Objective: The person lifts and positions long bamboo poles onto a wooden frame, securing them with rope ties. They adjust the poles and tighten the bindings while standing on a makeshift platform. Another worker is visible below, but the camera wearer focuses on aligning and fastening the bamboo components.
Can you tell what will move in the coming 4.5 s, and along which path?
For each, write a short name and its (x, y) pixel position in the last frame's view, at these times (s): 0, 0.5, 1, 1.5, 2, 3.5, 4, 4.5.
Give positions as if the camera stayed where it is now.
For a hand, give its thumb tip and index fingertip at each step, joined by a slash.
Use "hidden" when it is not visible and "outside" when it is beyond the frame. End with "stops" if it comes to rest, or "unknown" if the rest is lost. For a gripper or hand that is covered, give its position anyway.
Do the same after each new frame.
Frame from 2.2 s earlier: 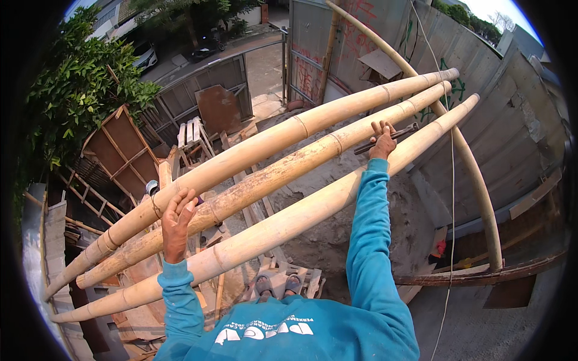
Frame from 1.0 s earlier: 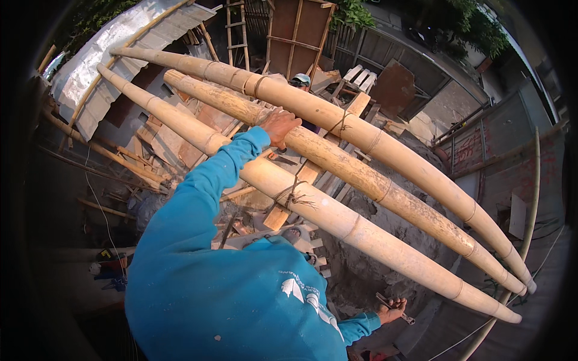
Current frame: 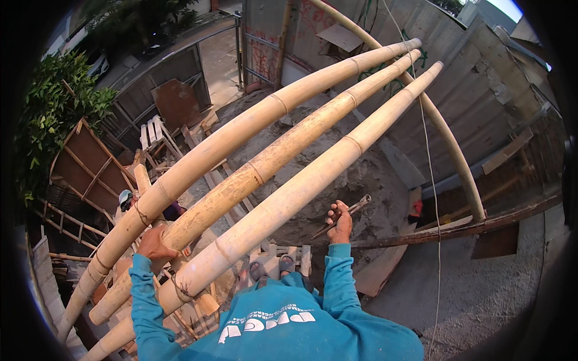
metal pincers: (343, 215) (319, 150) (308, 140) (325, 132) (333, 128) (259, 150) (249, 146) (281, 129)
mottled yellow bamboo pole: (244, 181) (245, 177) (255, 163) (278, 150) (283, 144) (248, 174) (243, 177) (216, 200)
left hand: (176, 255)/(170, 232) (193, 240)/(184, 209) (193, 234)/(184, 205) (210, 218)/(202, 187) (223, 208)/(216, 176) (112, 275)/(118, 272) (114, 276)/(119, 272) (124, 260)/(137, 283)
right hand: (341, 203)/(339, 200) (319, 140)/(318, 136) (313, 122)/(304, 124) (329, 119)/(321, 118) (336, 116)/(338, 112) (265, 154)/(261, 148) (256, 150)/(257, 145) (277, 134)/(281, 131)

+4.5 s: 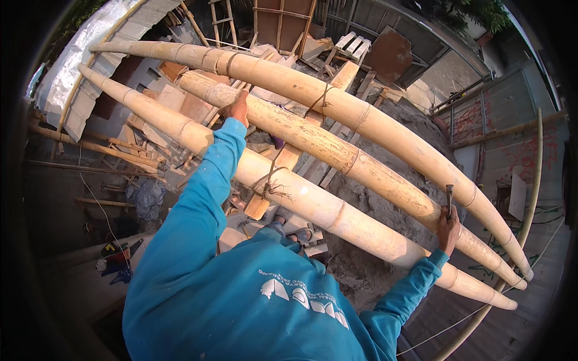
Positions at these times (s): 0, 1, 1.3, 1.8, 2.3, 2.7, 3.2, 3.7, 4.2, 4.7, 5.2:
metal pincers: (449, 208) (446, 206) (439, 241) (346, 256) (344, 241) (342, 233) (315, 241) (252, 241) (260, 236) (227, 212) (350, 214)
mottled yellow bamboo pole: (372, 175) (353, 161) (365, 169) (355, 165) stops
left hand: (248, 87)/(227, 108) (260, 90)/(243, 109) (256, 83)/(240, 106) (201, 147)/(182, 144) (259, 272)/(256, 272) (252, 267)/(253, 268) (228, 276)/(230, 275) (188, 263)/(191, 262) (194, 252)/(196, 251) (182, 194)/(181, 190) (192, 99)/(184, 88)
right hand: (445, 207)/(446, 208) (438, 212)/(439, 205) (429, 246)/(431, 237) (340, 265)/(342, 263) (343, 252)/(348, 253) (342, 241)/(347, 240) (314, 248)/(320, 251) (253, 251)/(257, 251) (257, 246)/(264, 248) (224, 223)/(231, 222) (335, 220)/(336, 220)

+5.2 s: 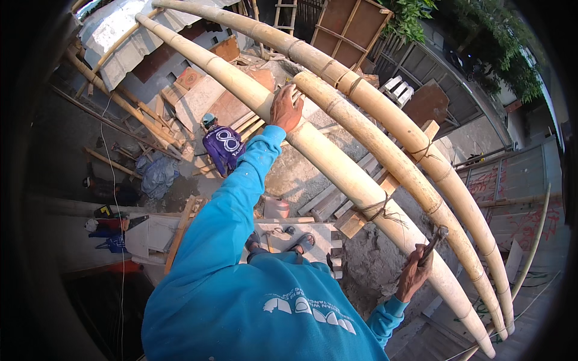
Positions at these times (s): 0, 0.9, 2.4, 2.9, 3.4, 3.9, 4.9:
metal pincers: (432, 246) (453, 257) (457, 210) (459, 207) (468, 215) (454, 216) (450, 218)
mottled yellow bamboo pole: (446, 223) (433, 203) (412, 223) stops
left hand: (302, 99)/(293, 85) (318, 82)/(306, 79) (217, 256)/(219, 255) (217, 252)/(220, 252) (216, 244)/(217, 245) (223, 239)/(225, 240) (227, 238)/(228, 239)
right hand: (422, 249)/(416, 250) (447, 259)/(442, 260) (449, 216)/(457, 216) (454, 222)/(460, 221) (454, 221)/(458, 222) (450, 227)/(456, 228) (448, 229)/(454, 228)

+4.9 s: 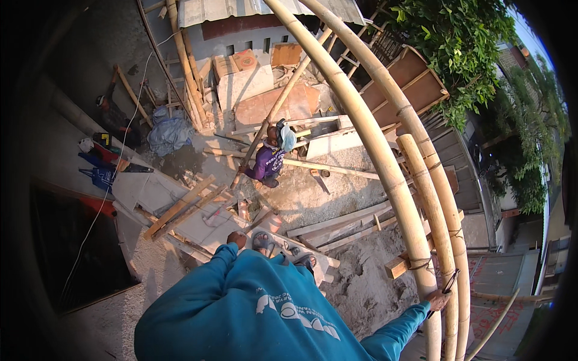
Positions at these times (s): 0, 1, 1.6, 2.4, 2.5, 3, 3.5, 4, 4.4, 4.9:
metal pincers: (449, 284) (391, 294) (423, 266) (404, 265) (386, 264) (332, 252) (298, 237) (311, 215) (318, 213) (338, 206)
tan tapered bamboo pole: (279, 104) (279, 104) (267, 48) (288, 74) (290, 78) (303, 96) (317, 79) (329, 79) (325, 77) (378, 96)
left hand: (245, 236)/(244, 237) (249, 196)/(244, 200) (243, 99)/(253, 110) (309, 71)/(284, 59) (313, 59)/(298, 48) (377, 10)/(373, 5) outside unknown
right hand: (445, 292)/(448, 293) (394, 285)/(394, 285) (427, 252)/(424, 245) (395, 259)/(391, 252) (381, 259)/(377, 252) (327, 252)/(328, 250) (306, 232)/(301, 227) (328, 235)/(320, 215) (343, 225)/(336, 212) (359, 220)/(354, 205)

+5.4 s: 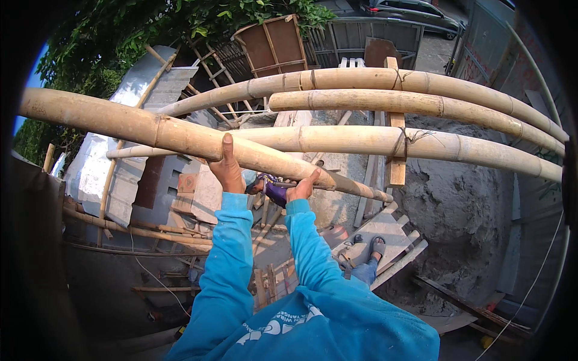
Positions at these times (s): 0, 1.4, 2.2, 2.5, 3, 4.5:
metal pincers: (289, 185) hidden (448, 212) (493, 236) hidden hidden
tan tapered bamboo pole: (212, 144) (239, 145) (274, 157) (286, 168) (231, 185) (146, 140)
left hand: (229, 136)/(212, 135) (214, 139)/(230, 136) (191, 144)/(206, 134) (207, 158)/(220, 149) (222, 179)/(232, 171) (133, 134)/(141, 129)
right hand: (321, 169)/(306, 170) (425, 183)/(419, 186) (476, 200)/(467, 176) (502, 218)/(501, 213) (498, 142)/(502, 140) (469, 134)/(462, 135)

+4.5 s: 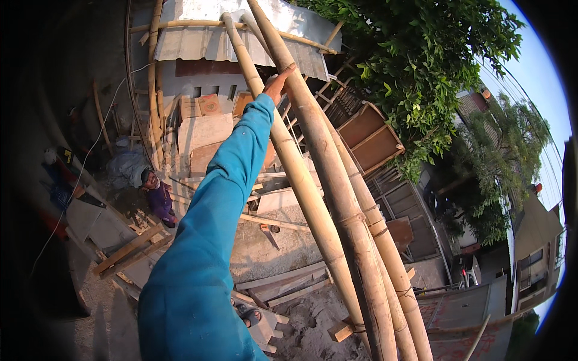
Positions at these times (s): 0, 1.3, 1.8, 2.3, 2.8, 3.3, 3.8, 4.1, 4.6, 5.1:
metal pincers: hidden (352, 238) (345, 241) (342, 240) (342, 239) (344, 234) (326, 240) (335, 239) (326, 248) (328, 247)
tan tapered bamboo pole: (303, 101) (321, 156) (326, 163) (323, 150) (322, 146) (339, 162) (311, 160) (307, 156) (303, 150) (309, 152)
left hand: (292, 68)/(294, 72) (195, 262)/(189, 253) (215, 303)/(207, 295) (231, 300)/(220, 292) (234, 303)/(224, 294) (222, 292)/(215, 284) (199, 268)/(199, 264) (187, 266)/(189, 263) (217, 243)/(216, 235) (239, 253)/(239, 248)
right hand: (401, 359)/(395, 355) (354, 228)/(349, 230) (348, 231)/(345, 230) (347, 229)/(343, 230) (346, 227)/(341, 227) (346, 222)/(338, 223) (325, 231)/(316, 233) (331, 231)/(320, 233) (333, 236)/(329, 235) (327, 238)/(320, 237)

